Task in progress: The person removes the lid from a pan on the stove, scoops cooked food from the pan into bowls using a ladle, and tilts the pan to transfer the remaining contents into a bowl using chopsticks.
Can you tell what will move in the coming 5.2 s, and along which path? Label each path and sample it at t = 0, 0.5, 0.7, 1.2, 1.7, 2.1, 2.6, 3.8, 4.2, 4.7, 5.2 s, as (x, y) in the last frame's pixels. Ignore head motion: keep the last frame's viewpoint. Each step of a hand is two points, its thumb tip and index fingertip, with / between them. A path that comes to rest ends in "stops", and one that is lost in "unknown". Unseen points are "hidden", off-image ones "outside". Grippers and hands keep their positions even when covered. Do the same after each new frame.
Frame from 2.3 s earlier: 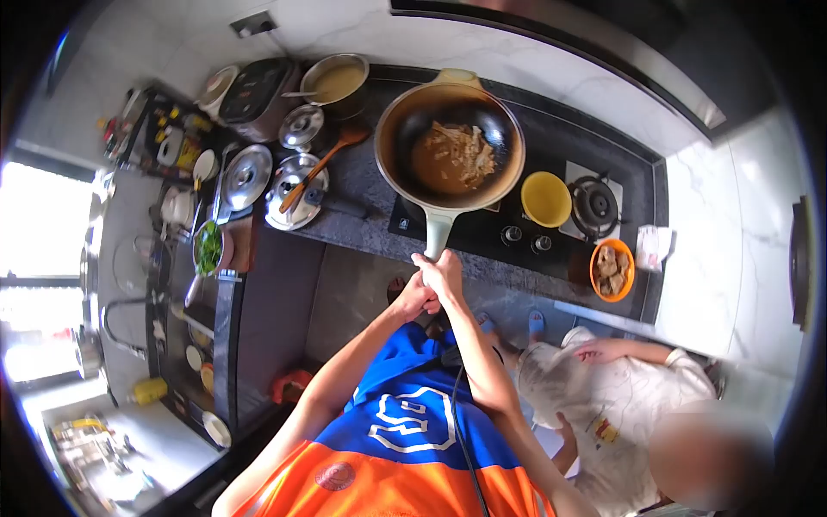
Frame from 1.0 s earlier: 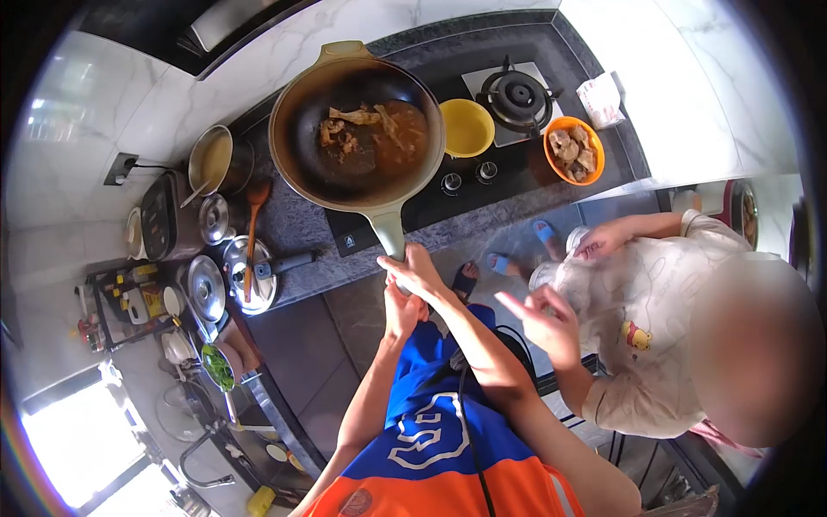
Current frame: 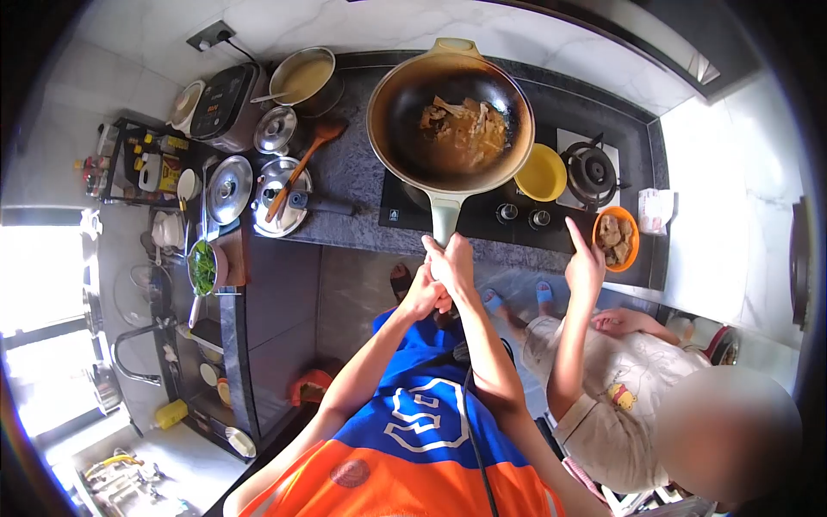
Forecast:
cream-handled wok: (450, 124) (449, 126) (450, 125) (447, 127) (444, 132) (444, 132) (434, 113) stops
steel ladle: (204, 194) (204, 194) (204, 194) (204, 194) (204, 194) (204, 194) (204, 194) (212, 190) (201, 185) (149, 164) (228, 137)
left hand: (450, 283)/(454, 272) (452, 278)/(455, 262) (455, 271)/(449, 244) (458, 272)/(447, 243) (451, 282)/(451, 268) (438, 271)/(447, 259) (365, 254)/(360, 241) (75, 281)/(63, 291) (64, 294)/(63, 305) (45, 308)/(50, 308) (29, 277)/(26, 260)
right hand: (424, 238)/(437, 249) (426, 234)/(438, 250) (428, 228)/(438, 244) (427, 231)/(441, 245) (426, 243)/(430, 252) (431, 245)/(431, 247) (449, 231)/(472, 217) (211, 216)/(211, 215) (194, 207)/(195, 205) (140, 168)/(142, 166) (216, 147)/(228, 141)

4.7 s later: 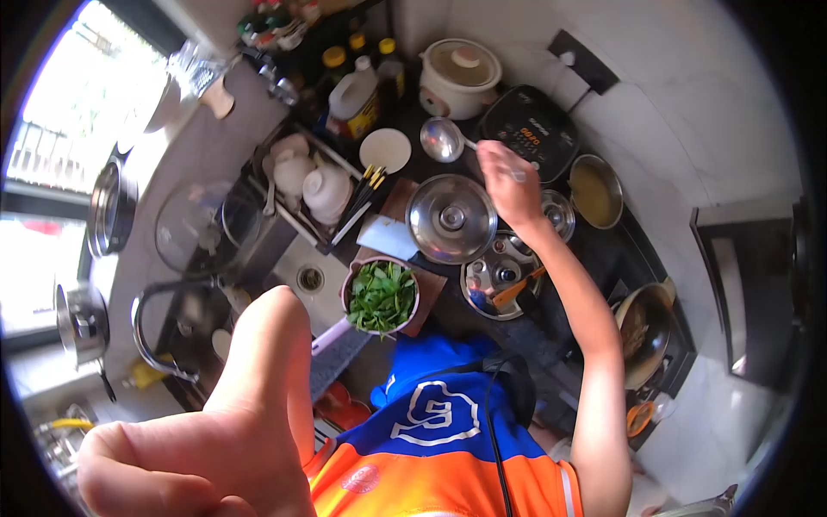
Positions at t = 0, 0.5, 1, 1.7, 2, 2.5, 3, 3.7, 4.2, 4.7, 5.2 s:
steel ladle: (473, 149) (648, 329) (646, 457) (666, 363) (668, 363) (651, 371) (642, 365) (650, 357) (639, 361) (644, 353) (669, 368)
bunch of cooked chicken pieces: (634, 331) (634, 331) (634, 331) (635, 334) (628, 334) (602, 339) (600, 318) (608, 321) (597, 322) (611, 307) (645, 317)
right hand: (487, 158)/(484, 153) (681, 395)/(671, 373) (639, 485)/(641, 470) (661, 379)/(668, 370) (669, 383)/(671, 376) (666, 384)/(661, 377) (667, 371)/(657, 369) (661, 373)/(657, 366) (663, 369)/(653, 365) (666, 366)/(657, 361) (688, 386)/(681, 379)

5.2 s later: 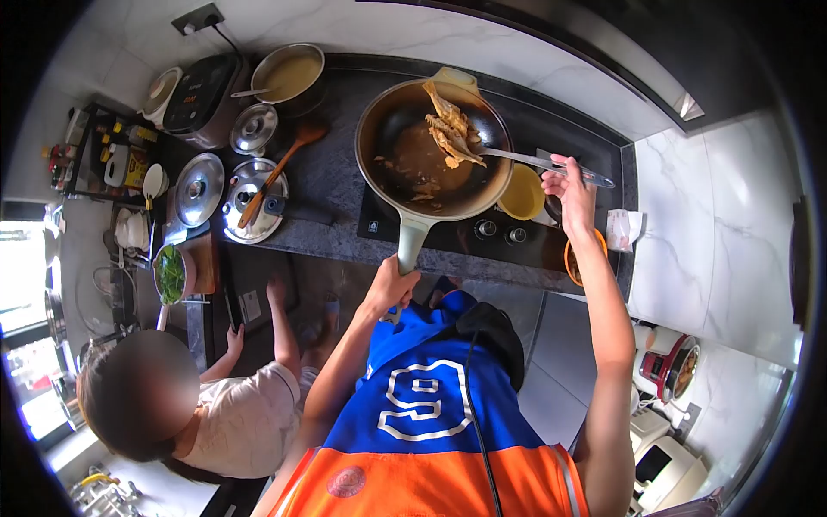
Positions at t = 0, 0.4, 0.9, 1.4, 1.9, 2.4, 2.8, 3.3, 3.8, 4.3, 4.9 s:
cream-handled wok: (434, 150) (444, 149) (450, 149) (454, 151) (454, 152) (451, 152) (453, 151) (442, 149) stops
steel ladle: (514, 156) (580, 166) (590, 206) (569, 220) (567, 223) (571, 217) (567, 214) (583, 187) (435, 188) (469, 198) (484, 201)
bunch of cooked chicken pieces: (451, 129) (508, 126) (536, 167) (525, 186) (524, 195) stops
right hand: (571, 159)/(553, 158) (633, 178)/(614, 174) (628, 219)/(614, 214) (595, 237)/(584, 231) (570, 250)/(571, 239) (568, 256)/(574, 244) (570, 259)/(572, 249) (627, 226)/(615, 217) (463, 210)/(457, 205) (506, 224)/(499, 214) (525, 222)/(516, 213)

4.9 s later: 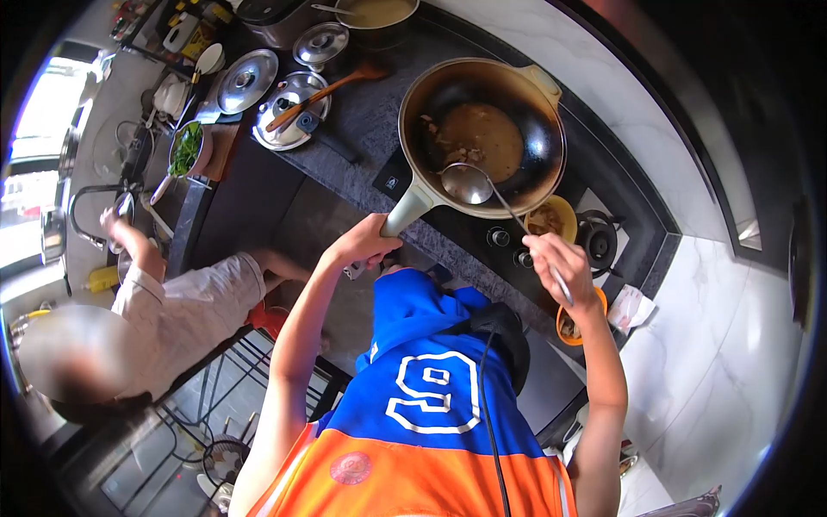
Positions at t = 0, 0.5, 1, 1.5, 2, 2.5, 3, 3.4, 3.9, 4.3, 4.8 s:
steel ladle: (503, 209) (489, 186) (467, 134) (502, 117) (478, 130) (494, 171) (527, 149) (495, 178) (490, 185) (499, 167) (605, 228)
right hand: (534, 252)/(529, 237) (509, 229)/(506, 217) (481, 162)/(481, 155) (511, 147)/(510, 133) (501, 172)/(497, 156) (546, 179)/(530, 181) (556, 183)/(550, 175) (523, 217)/(519, 206) (549, 198)/(532, 200) (563, 186)/(545, 185) (656, 277)/(640, 265)

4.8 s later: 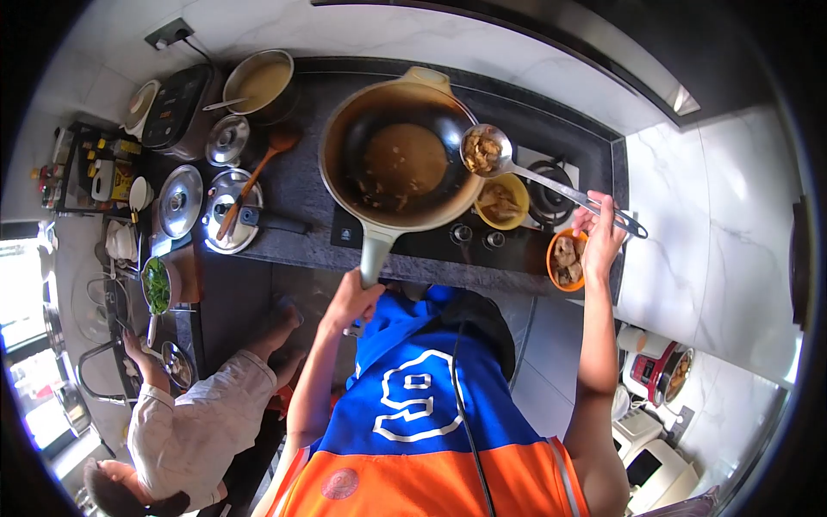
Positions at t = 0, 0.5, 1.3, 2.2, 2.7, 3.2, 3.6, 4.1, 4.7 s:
cream-handled wok: (402, 155) (418, 159) (421, 160) (400, 158) (390, 154) stops
steel ladle: (541, 181) (548, 216) (556, 219) (411, 205) (379, 184) (413, 209) (416, 183) (397, 180) (402, 204)
right hand: (607, 198)/(589, 195) (565, 240)/(561, 233) (566, 260)/(567, 252) (445, 224)/(439, 218) (405, 214)/(397, 204) (451, 240)/(441, 229) (447, 228)/(439, 215) (420, 222)/(416, 207) (424, 242)/(420, 229)

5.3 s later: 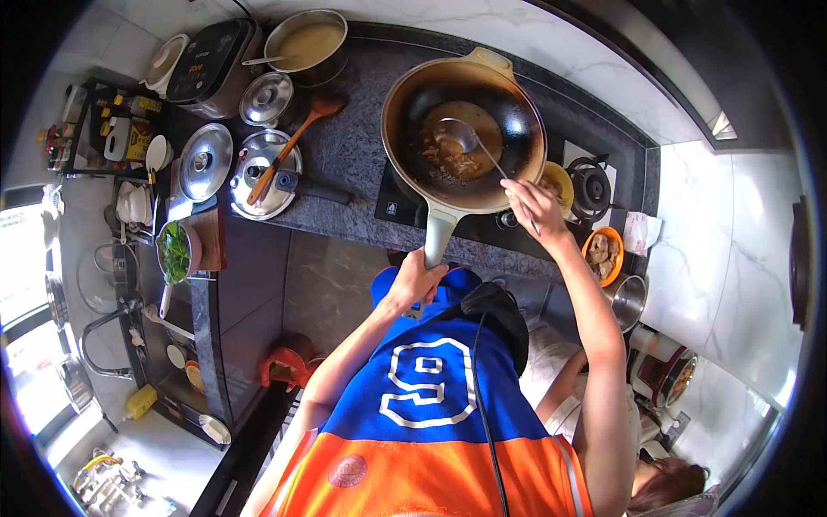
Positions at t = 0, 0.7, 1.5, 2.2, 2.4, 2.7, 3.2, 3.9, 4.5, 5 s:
steel ladle: (488, 158) (492, 168) (503, 182) (521, 154) (517, 168) (501, 179) (496, 152) (462, 161) (467, 176) (540, 177)
right hand: (509, 196)/(506, 185) (548, 171)/(533, 172) (552, 192)/(538, 190) (558, 170)/(549, 165) (558, 188)/(551, 182) (553, 180)/(539, 183) (523, 171)/(516, 167) (493, 168)/(484, 169) (527, 183)/(509, 184) (607, 211)/(590, 203)

